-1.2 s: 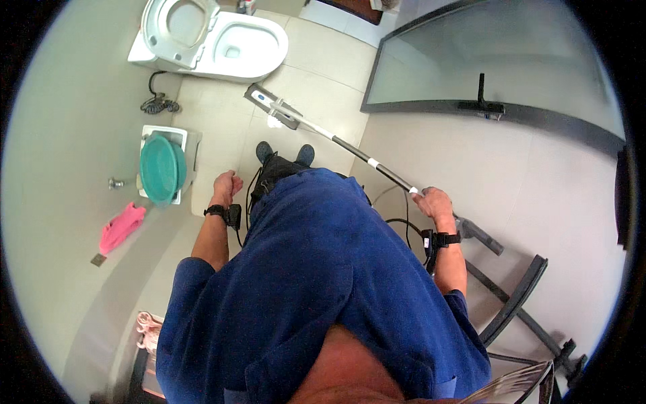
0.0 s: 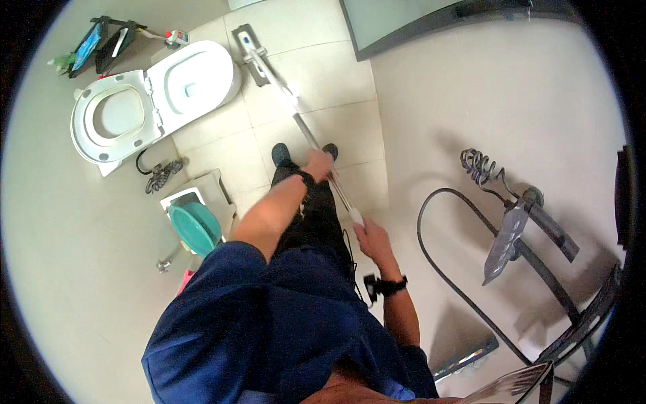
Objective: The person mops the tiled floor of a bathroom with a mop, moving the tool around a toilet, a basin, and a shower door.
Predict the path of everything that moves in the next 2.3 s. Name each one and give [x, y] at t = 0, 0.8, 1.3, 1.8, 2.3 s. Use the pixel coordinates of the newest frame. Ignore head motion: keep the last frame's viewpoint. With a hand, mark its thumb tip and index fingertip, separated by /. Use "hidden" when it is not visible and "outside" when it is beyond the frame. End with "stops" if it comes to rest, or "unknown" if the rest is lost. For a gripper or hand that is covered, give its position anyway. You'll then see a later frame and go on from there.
flat mop with long white and silver handle: [303, 126] [350, 120] [278, 68] [305, 47] outside
left hand: [324, 174]/[320, 163] [377, 161]/[372, 165] [309, 87]/[308, 92] [346, 74]/[347, 84] outside
right hand: [352, 226]/[359, 226] [389, 251]/[398, 236] [377, 157]/[377, 138] [401, 159]/[410, 141] [431, 32]/[427, 30]

